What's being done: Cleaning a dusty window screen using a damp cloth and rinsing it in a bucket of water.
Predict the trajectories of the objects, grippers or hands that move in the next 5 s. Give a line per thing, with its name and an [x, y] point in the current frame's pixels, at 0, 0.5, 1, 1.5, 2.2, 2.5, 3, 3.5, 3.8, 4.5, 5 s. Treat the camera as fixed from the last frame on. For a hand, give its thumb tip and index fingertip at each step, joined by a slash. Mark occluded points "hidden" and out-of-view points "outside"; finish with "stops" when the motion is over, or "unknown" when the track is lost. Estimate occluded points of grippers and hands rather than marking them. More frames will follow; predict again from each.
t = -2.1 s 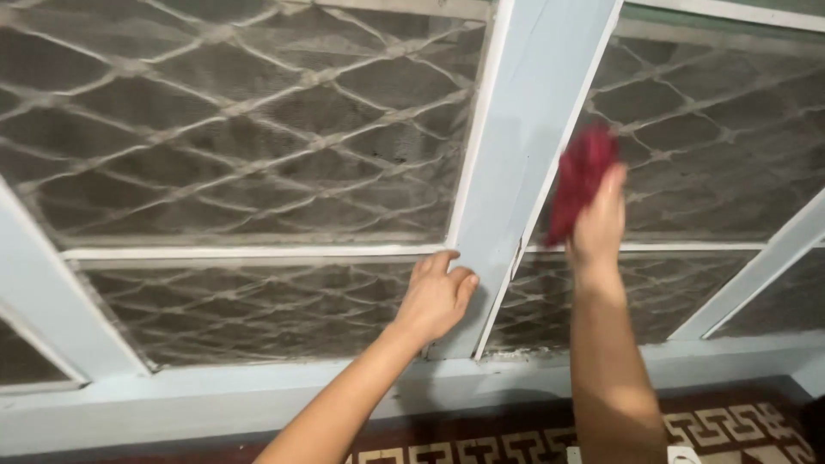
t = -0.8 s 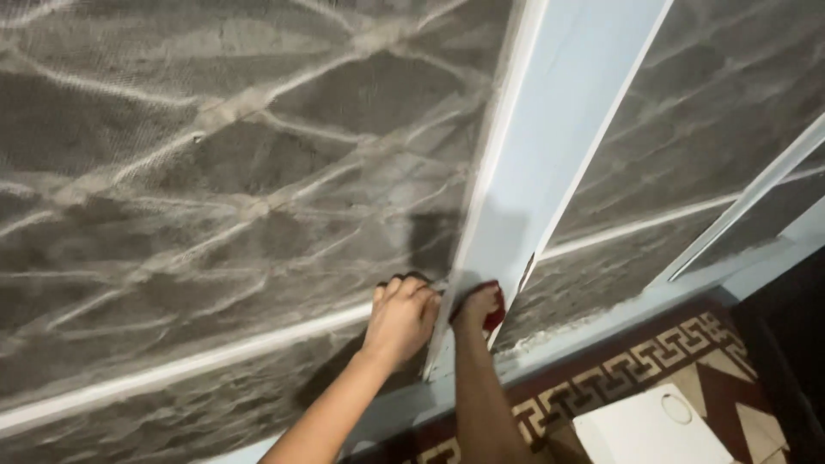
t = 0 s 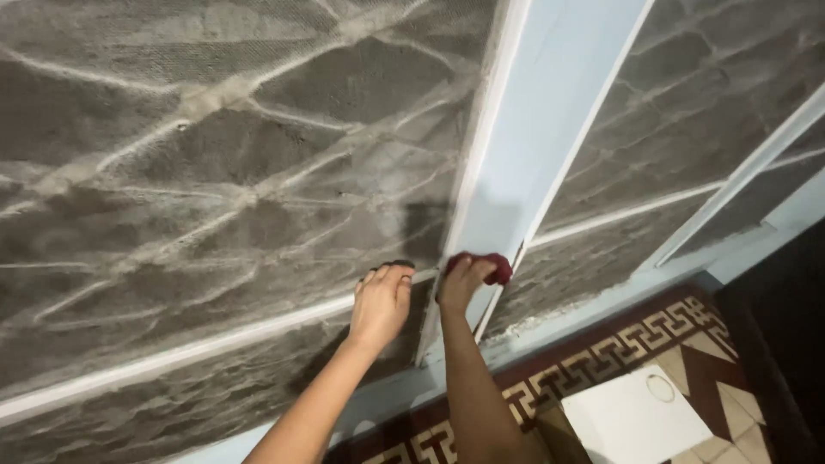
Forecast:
dark red cleaning cloth: [490, 268] [591, 39] [510, 239] [530, 164] outside outside [650, 63] [491, 288] [435, 330] [446, 343] [416, 341]
left hand: [404, 280]/[408, 274] [429, 271]/[435, 259] [437, 271]/[441, 255] [487, 186]/[506, 157] [500, 196]/[506, 152] [502, 209]/[510, 169] [445, 278]/[444, 254] [386, 360]/[387, 337] [372, 377]/[375, 354] [382, 390]/[388, 361] [370, 394]/[378, 373]
right hand: [465, 255]/[486, 256] [543, 40]/[590, 25] [492, 225]/[514, 228] unknown

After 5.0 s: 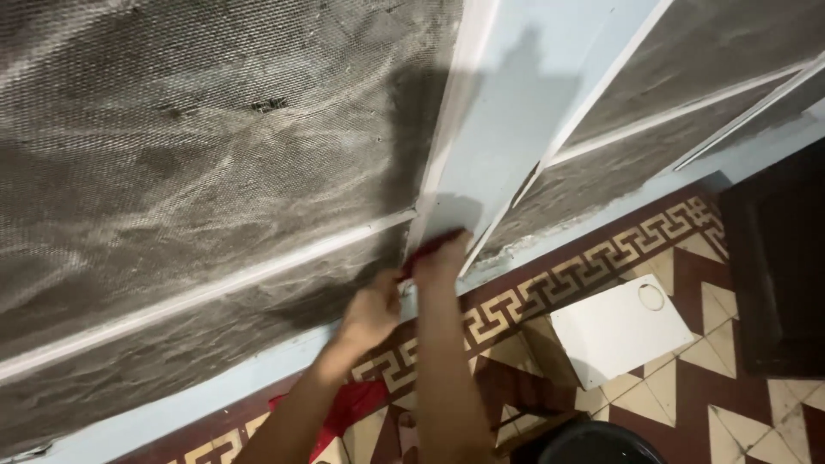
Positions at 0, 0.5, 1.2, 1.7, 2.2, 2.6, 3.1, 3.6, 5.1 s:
dark red cleaning cloth: [433, 247] [427, 259] outside [525, 172] outside outside hidden hidden [494, 150]
left hand: [389, 299]/[395, 279] [384, 301]/[382, 269] [422, 248]/[426, 216] [438, 225]/[443, 189] [451, 175]/[460, 133] [518, 82]/[548, 12] outside outside [411, 203]/[418, 157]
right hand: [468, 230]/[446, 214] [472, 237]/[442, 218] outside [510, 137]/[525, 145] outside outside unknown

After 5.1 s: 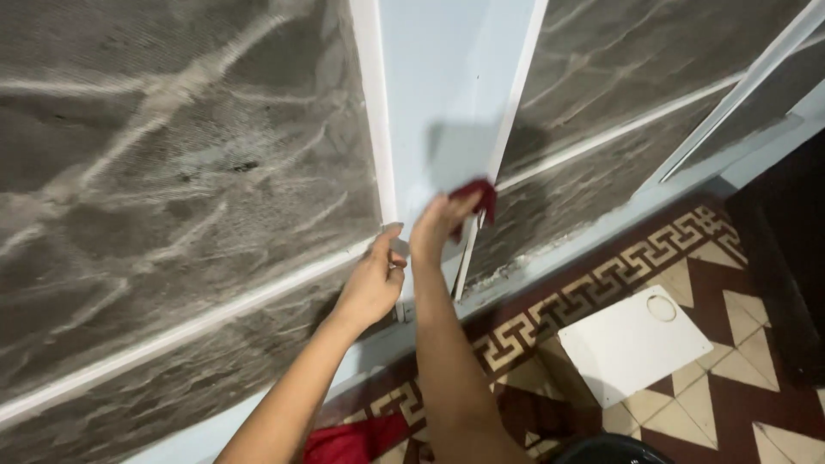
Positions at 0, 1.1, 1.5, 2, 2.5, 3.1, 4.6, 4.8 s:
dark red cleaning cloth: [473, 202] [432, 301] [428, 311] [422, 304] [456, 323] [427, 323] [415, 372] [427, 394]
left hand: [394, 269]/[395, 227] [406, 340]/[408, 307] [404, 345]/[405, 313] [399, 353]/[398, 321] [397, 356]/[396, 329] [387, 374]/[393, 357] [374, 372]/[387, 367] [377, 384]/[381, 383]
right hand: [444, 192]/[476, 188] [471, 279]/[450, 264] [468, 288]/[436, 276] [460, 282]/[434, 270] [473, 313]/[465, 312] [402, 342]/[408, 330] [450, 338]/[416, 328] [451, 379]/[431, 352]

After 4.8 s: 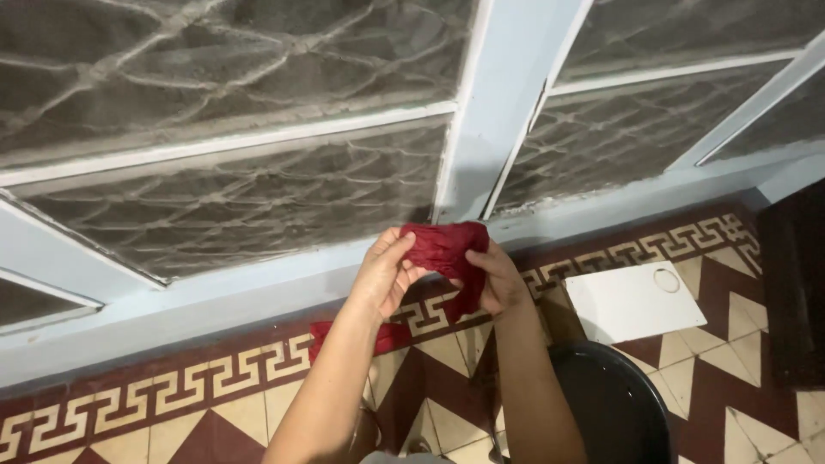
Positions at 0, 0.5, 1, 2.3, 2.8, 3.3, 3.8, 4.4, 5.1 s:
dark red cleaning cloth: [447, 255] [457, 264] [456, 290] [431, 303] [421, 300] [350, 337] [263, 425] [251, 462] outside
left hand: [410, 234]/[413, 235] [400, 236]/[404, 241] [381, 253]/[382, 254] [424, 273]/[420, 258] [385, 295]/[374, 266] [287, 352]/[265, 317] [179, 453]/[176, 434] outside outside/[350, 463]
right hand: [471, 248]/[459, 227] [512, 260]/[501, 238] [533, 266]/[531, 250] [447, 291]/[415, 292] [457, 290]/[430, 283] [399, 335]/[395, 290] [308, 403]/[299, 365] [310, 420]/[298, 385] [466, 439]/[468, 446]

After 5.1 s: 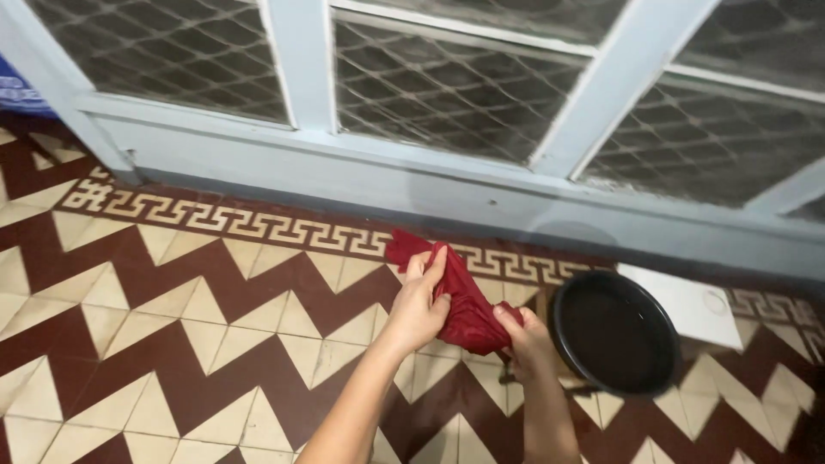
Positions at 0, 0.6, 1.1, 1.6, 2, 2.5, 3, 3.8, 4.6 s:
dark red cleaning cloth: [467, 307] [558, 337] [528, 313] [549, 332] [570, 344] [559, 348] [531, 361] [559, 354] [534, 369]
left hand: [444, 295]/[443, 246] [495, 350]/[510, 272] [491, 325]/[512, 252] [523, 319]/[533, 275] [530, 333]/[534, 302] [525, 353]/[530, 325] [508, 364]/[504, 353] [545, 338]/[549, 353] [511, 371]/[515, 361]
right hand: [504, 307]/[503, 315] [610, 354]/[626, 331] [562, 326]/[578, 351] [581, 365]/[588, 357] [620, 366]/[622, 361] [593, 360]/[591, 351] [546, 380]/[549, 360] [565, 335]/[563, 346] [542, 377]/[554, 361]

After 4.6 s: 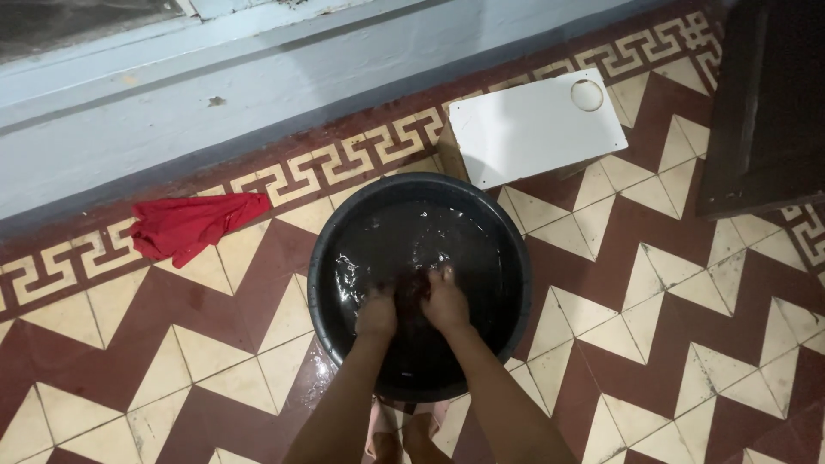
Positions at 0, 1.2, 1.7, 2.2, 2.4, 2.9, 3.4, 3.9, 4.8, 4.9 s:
dark red cleaning cloth: [412, 289] [402, 279] [426, 272] [407, 289] [404, 293] [409, 275] [422, 279] [421, 273] stops
left hand: [387, 305]/[390, 286] [397, 272]/[411, 282] [399, 273]/[399, 263] [384, 300]/[384, 279] [374, 281]/[371, 280] [393, 258]/[408, 270] [427, 273]/[415, 264] [432, 279]/[437, 267] [425, 283]/[425, 271] [426, 285]/[424, 274]
right hand: [422, 297]/[432, 269] [398, 271]/[409, 290] [454, 264]/[459, 259] [435, 298]/[434, 270] [427, 287]/[428, 273] [400, 289]/[397, 283] [441, 246]/[423, 247] [427, 239]/[416, 238] [414, 233]/[420, 247] [417, 229]/[421, 248]

